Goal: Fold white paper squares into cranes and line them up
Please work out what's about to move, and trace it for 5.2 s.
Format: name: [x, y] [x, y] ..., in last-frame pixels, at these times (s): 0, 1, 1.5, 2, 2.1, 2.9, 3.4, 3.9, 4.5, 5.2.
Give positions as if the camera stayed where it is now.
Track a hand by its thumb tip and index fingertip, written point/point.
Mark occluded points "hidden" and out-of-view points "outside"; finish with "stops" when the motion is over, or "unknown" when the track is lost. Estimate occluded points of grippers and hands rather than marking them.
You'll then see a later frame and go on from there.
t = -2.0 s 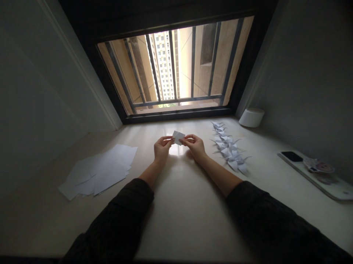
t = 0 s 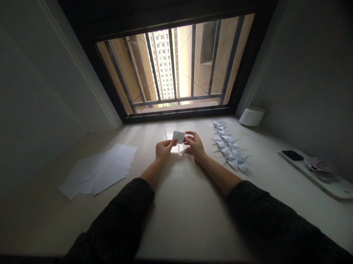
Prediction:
left hand: [177, 140]/[177, 142] [178, 142]/[175, 135] [176, 140]/[174, 135] [177, 140]/[175, 137] [177, 141]/[175, 137] [177, 140]/[174, 136] [176, 140]/[175, 138] [179, 142]/[176, 138] [178, 141]/[177, 138] [181, 142]/[179, 142]
right hand: [185, 136]/[186, 134] [180, 141]/[181, 140] [181, 139]/[181, 138] [182, 138]/[182, 139] [182, 139]/[182, 139] [182, 138]/[182, 137] [183, 138]/[187, 139] [181, 139]/[188, 140] [180, 141]/[185, 138] [183, 139]/[185, 138]

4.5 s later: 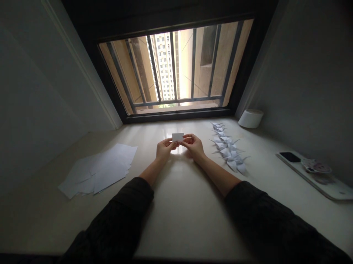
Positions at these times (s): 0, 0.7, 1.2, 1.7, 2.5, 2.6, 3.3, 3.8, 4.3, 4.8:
left hand: [178, 141]/[177, 138] [181, 143]/[179, 142] [179, 142]/[179, 143] [173, 138]/[174, 139] [172, 137]/[170, 133] [174, 137]/[172, 132] [174, 138]/[173, 139] [175, 139]/[173, 140] [175, 139]/[173, 139] [176, 140]/[170, 138]
right hand: [180, 142]/[185, 138] [183, 139]/[185, 138] [182, 141]/[180, 139] [176, 146]/[176, 141] [179, 142]/[179, 139] [180, 141]/[180, 137] [179, 141]/[179, 139] [180, 141]/[181, 137] [181, 141]/[181, 138] [181, 140]/[186, 139]

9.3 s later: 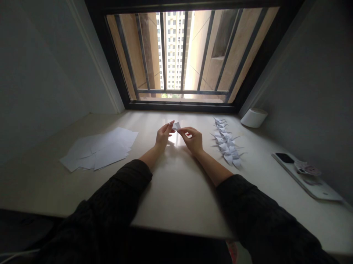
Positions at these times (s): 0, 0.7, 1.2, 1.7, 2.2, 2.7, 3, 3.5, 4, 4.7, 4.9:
partly folded white origami paper: [176, 127] [175, 127] [175, 128] [180, 133] [178, 131] [179, 131] [176, 129] [175, 130] [175, 131] stops
left hand: [172, 124]/[174, 122] [179, 131]/[176, 123] [179, 131]/[176, 125] [183, 137]/[182, 134] [182, 136]/[180, 131] [182, 136]/[179, 131] [178, 132]/[177, 130] [178, 133]/[178, 132] [177, 131]/[178, 134] [178, 133]/[177, 124] [178, 132]/[177, 125]
right hand: [180, 131]/[178, 131] [178, 133]/[180, 133] [181, 130]/[182, 130] [185, 133]/[181, 126] [186, 131]/[183, 128] [187, 130]/[189, 130] [184, 132]/[184, 124] [181, 132]/[181, 127] stops

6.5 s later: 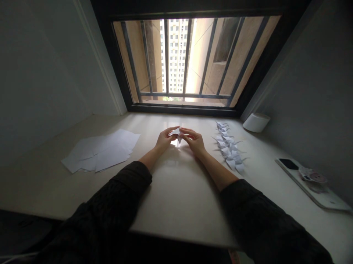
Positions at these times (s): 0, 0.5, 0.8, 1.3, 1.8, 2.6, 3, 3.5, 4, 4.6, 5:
left hand: [178, 136]/[179, 127] [179, 138]/[181, 129] [180, 136]/[181, 129] [183, 137]/[184, 132] [184, 138]/[182, 127] [182, 135]/[183, 136] [182, 136]/[183, 136] [181, 136]/[182, 139] [181, 135]/[181, 135] [180, 133]/[179, 130] [179, 134]/[178, 129]

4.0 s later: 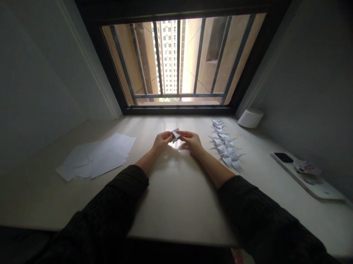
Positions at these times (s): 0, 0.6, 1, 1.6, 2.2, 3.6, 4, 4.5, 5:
left hand: [176, 136]/[176, 136] [175, 135]/[175, 131] [174, 135]/[174, 130] [175, 134]/[176, 132] [176, 135]/[177, 135] [169, 129]/[170, 132] [168, 128]/[171, 133] [173, 131]/[176, 134] [171, 130]/[172, 129]
right hand: [178, 137]/[177, 133] [179, 135]/[178, 132] [178, 136]/[179, 134] [180, 133]/[180, 130] [178, 135]/[177, 131] [173, 137]/[172, 143] [172, 137]/[171, 142] [175, 134]/[173, 139] [172, 137]/[171, 142]

